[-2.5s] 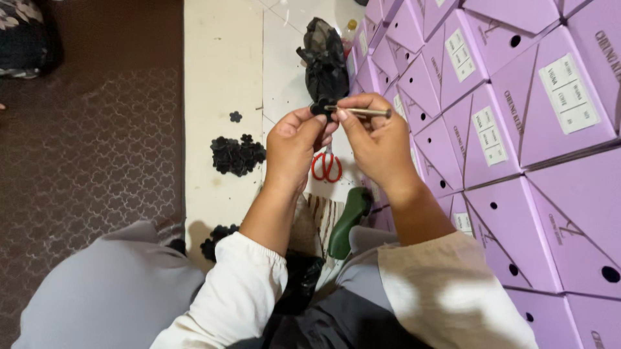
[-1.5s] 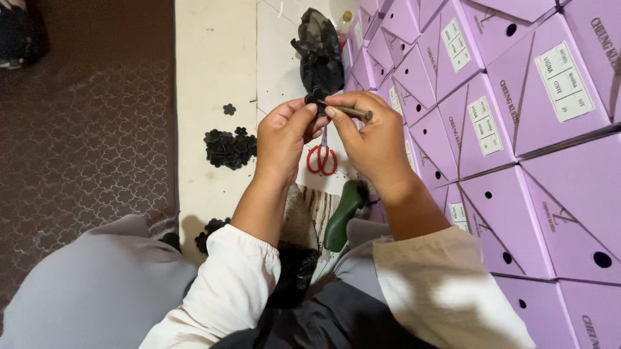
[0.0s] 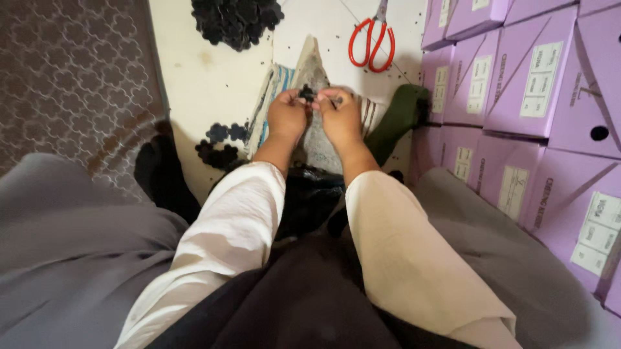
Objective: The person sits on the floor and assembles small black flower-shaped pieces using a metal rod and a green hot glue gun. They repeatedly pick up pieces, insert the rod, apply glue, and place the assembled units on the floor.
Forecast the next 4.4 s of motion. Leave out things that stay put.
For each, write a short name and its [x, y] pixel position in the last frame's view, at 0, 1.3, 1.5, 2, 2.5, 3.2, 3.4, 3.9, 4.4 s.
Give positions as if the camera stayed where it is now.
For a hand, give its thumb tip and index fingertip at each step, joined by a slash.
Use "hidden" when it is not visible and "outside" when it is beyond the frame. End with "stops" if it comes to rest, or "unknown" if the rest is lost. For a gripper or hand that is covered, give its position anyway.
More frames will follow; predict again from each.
left hand: [306, 96]/[309, 91] [300, 102]/[271, 96] [300, 101]/[272, 95] [304, 111]/[278, 91] [301, 105]/[288, 85] [294, 98]/[296, 95] [295, 95]/[297, 94] [300, 101]/[295, 87] [304, 104]/[302, 88]
right hand: [318, 90]/[319, 87] [313, 100]/[316, 96] [314, 100]/[317, 97] [321, 93]/[322, 92] [324, 92]/[322, 92] [330, 85]/[329, 86] [331, 84]/[331, 85] [332, 90]/[332, 90] [327, 99]/[327, 95]

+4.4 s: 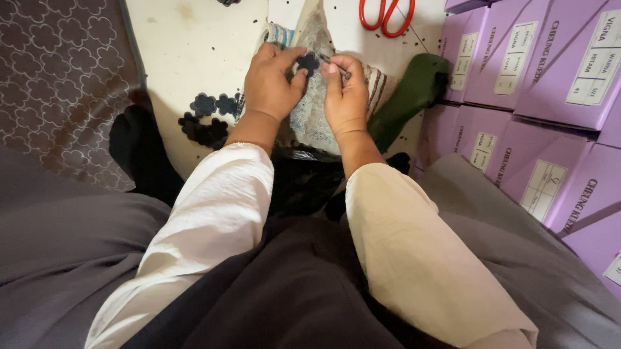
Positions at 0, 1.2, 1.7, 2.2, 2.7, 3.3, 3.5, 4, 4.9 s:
metal punch rod: [336, 66] [330, 71] [330, 71] [329, 71] [327, 71] [328, 74] [326, 73] [329, 63] [312, 55]
left hand: [304, 72]/[302, 53] [303, 68]/[278, 36] [296, 72]/[267, 38] [304, 67]/[266, 37] [303, 68]/[264, 44] [303, 66]/[264, 44] [302, 68]/[264, 48] [284, 59]/[277, 41] [312, 59]/[309, 48]
right hand: [331, 67]/[331, 61] [326, 70]/[326, 68] [324, 70]/[324, 69] [321, 69]/[326, 67] [322, 70]/[327, 68] [324, 72]/[326, 70] [320, 72]/[325, 68] [322, 64]/[327, 62] [389, 75]/[424, 77]

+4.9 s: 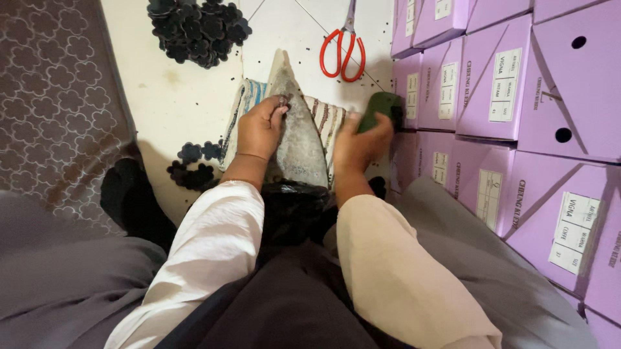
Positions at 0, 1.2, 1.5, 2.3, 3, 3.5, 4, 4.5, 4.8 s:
green plastic shoe last: [376, 121] [316, 76] [334, 87] [309, 102] [361, 101] [349, 99] [345, 102] [316, 97] [344, 105]
right hand: [353, 114]/[383, 113] [295, 114]/[305, 103] [291, 132]/[323, 100] [295, 141]/[326, 114] [299, 138]/[323, 110] [294, 139]/[312, 118] [296, 144]/[321, 116] [294, 145]/[325, 116] [320, 142]/[339, 131]

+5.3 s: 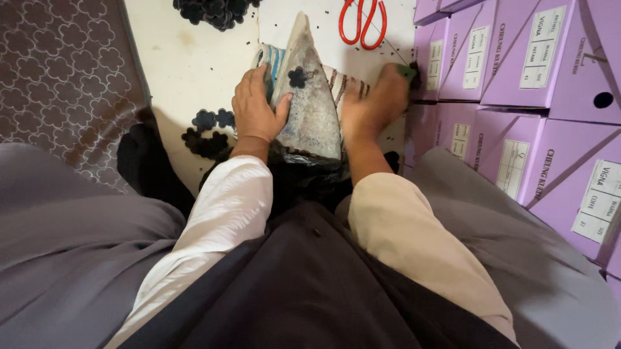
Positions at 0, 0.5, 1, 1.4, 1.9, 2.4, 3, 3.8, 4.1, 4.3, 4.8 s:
metal punch rod: [307, 62] [310, 50] [306, 27] [308, 28] [291, 38] [339, 77] [314, 110] [285, 147] [289, 112] [293, 84] [295, 89]
black flower cutout: [298, 78] [301, 38] [295, 6] [300, 5] outside hidden hidden hidden hidden hidden hidden
green plastic shoe last: [402, 85] [381, 97] stops
black plastic bag of cutouts: [305, 176] [305, 176] [305, 176] [305, 176] [305, 176] [305, 176] [305, 176] [272, 188] [275, 182] [287, 168] [278, 173]
left hand: [288, 96]/[262, 65] [299, 50]/[288, 32] [286, 9]/[285, 3] [289, 13]/[290, 2] outside outside [190, 117]/[174, 106] [228, 160]/[212, 120] [232, 133]/[211, 103] [270, 157]/[266, 154] [271, 185]/[290, 165]
right hand: [353, 85]/[381, 72] [314, 56]/[315, 50] [312, 42]/[315, 33] [314, 34]/[306, 45] [304, 45]/[292, 59] [341, 77]/[331, 83] [326, 94]/[331, 90] [305, 166]/[304, 160] [293, 147]/[301, 134] [280, 112]/[288, 101] [287, 119]/[295, 109]

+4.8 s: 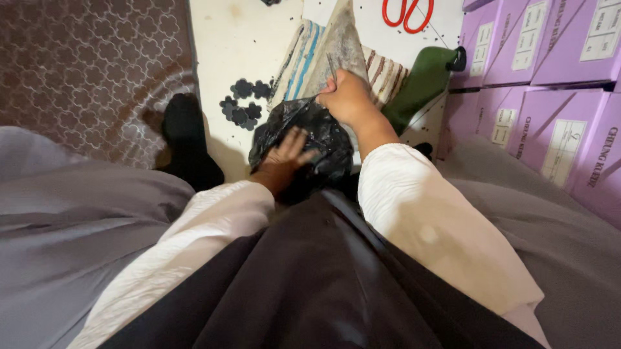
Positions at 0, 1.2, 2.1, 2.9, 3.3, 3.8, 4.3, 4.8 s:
metal punch rod: [332, 70] [322, 100] [326, 112] [326, 117] [377, 73] [373, 73] [366, 75] hidden
handful of black flower cutouts: hidden [287, 114] [244, 78] [242, 83] [241, 78] [242, 70] [246, 68] [230, 71]
left hand: [298, 168]/[319, 150] [296, 123]/[298, 112] [238, 90]/[232, 80] [243, 95]/[231, 73] [306, 101]/[300, 74] [248, 73]/[235, 57] [249, 69]/[236, 55] [261, 57]/[259, 63]
right hand: [321, 101]/[331, 90] [325, 127]/[328, 120] [327, 141]/[331, 126] [327, 148]/[334, 134] [355, 85]/[371, 85] [358, 88]/[370, 87] [353, 89]/[367, 86] [347, 95]/[357, 89]

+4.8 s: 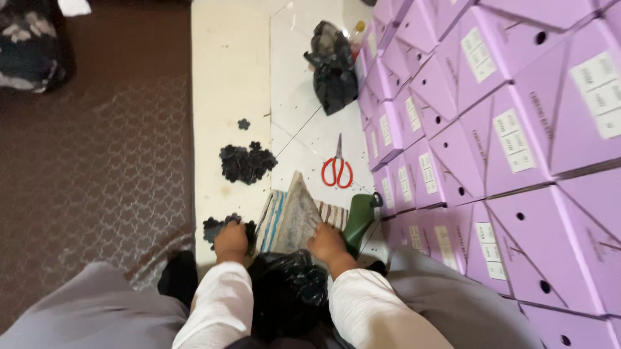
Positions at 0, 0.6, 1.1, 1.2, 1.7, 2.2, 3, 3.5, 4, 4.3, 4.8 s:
metal punch rod: hidden hidden hidden hidden [309, 231] [314, 225] [323, 217] [323, 219] [316, 228] stops
black flower cutout: hidden hidden hidden hidden hidden [281, 219] [299, 227] stops
black flower cutout: hidden hidden hidden hidden hidden hidden hidden hidden [296, 216] [239, 231] hidden
left hand: [243, 221]/[242, 225] [252, 221]/[251, 223] [248, 226]/[247, 230] [260, 248]/[261, 249] [247, 245]/[244, 247] [281, 223]/[277, 217] [293, 233]/[272, 222] [299, 234]/[299, 232] [289, 220]/[288, 218] [242, 228]/[237, 229] [302, 230]/[295, 221]
right hand: [310, 238]/[316, 233] [306, 236]/[312, 226] [304, 236]/[310, 227] [303, 239]/[311, 235] [301, 242]/[312, 239] [299, 239]/[302, 239] [316, 214]/[315, 212] [324, 211]/[323, 211] [319, 214]/[316, 221] stops

